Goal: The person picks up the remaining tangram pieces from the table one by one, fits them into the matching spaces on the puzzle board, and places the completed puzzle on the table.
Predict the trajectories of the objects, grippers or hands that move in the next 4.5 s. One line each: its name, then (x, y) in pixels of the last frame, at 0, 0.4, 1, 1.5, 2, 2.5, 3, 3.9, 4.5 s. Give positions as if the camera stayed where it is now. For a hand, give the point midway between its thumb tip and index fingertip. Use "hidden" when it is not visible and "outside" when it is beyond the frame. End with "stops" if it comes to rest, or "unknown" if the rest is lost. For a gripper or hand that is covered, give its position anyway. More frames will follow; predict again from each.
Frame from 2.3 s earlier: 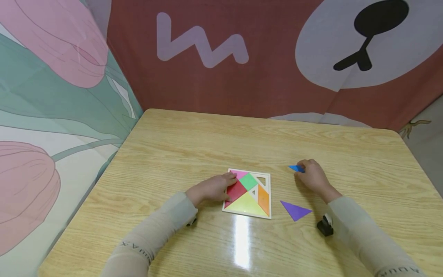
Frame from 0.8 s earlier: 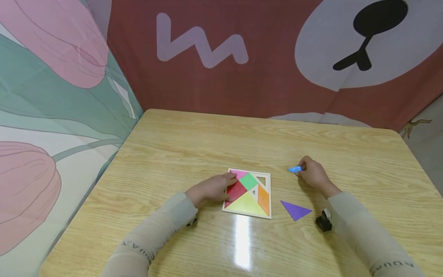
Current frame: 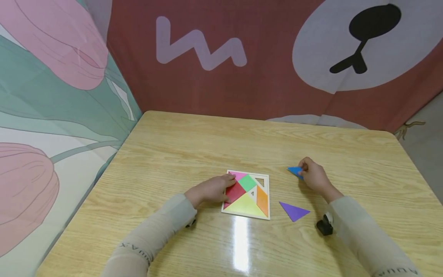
small blue triangle tangram piece: (296, 172) (294, 170) (291, 169) (288, 168) (282, 171) (277, 174) (269, 177) (262, 186) (259, 191)
right hand: (302, 170) (300, 168) (298, 167) (294, 167) (288, 167) (281, 169) (273, 172) (264, 181) (261, 185)

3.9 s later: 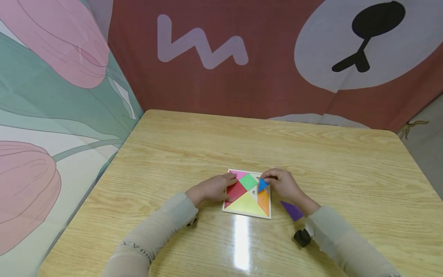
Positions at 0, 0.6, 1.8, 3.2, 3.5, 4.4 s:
small blue triangle tangram piece: (263, 185) (260, 190) (257, 194) stops
right hand: (265, 180) (262, 185) (258, 188) (254, 188) stops

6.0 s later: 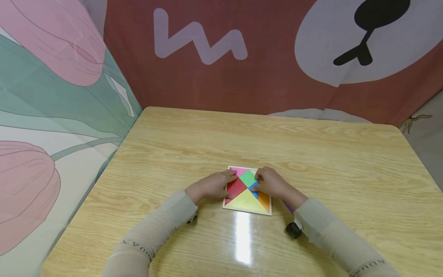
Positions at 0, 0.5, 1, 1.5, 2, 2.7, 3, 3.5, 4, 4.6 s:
right hand: (256, 185) (261, 185) (264, 188) (268, 191) (273, 193) (277, 200) (281, 203) (287, 205) (291, 206) (292, 206)

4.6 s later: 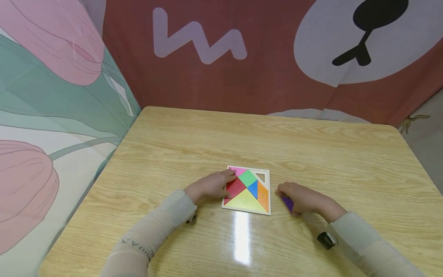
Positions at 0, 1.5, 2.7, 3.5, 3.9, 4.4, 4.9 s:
purple triangle tangram piece: (289, 203) (287, 202) (276, 189) (274, 183) (274, 179) (272, 176) (269, 175)
right hand: (291, 206) (285, 194) (280, 185) (279, 179) (280, 176) (277, 171) (274, 170)

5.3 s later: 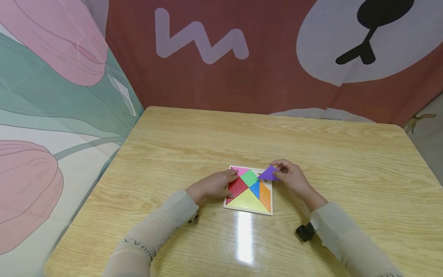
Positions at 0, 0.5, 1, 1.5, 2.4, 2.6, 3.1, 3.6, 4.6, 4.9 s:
right hand: (274, 169) (273, 169) (272, 171) (272, 173) (269, 172) (269, 172) (269, 173) (269, 175) stops

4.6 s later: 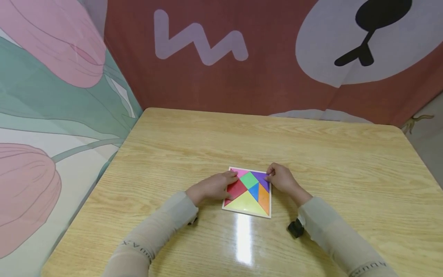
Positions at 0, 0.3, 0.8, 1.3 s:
left hand: (238, 188) (238, 189) (237, 187) (240, 172)
right hand: (269, 176) (270, 179) (277, 178) (287, 171)

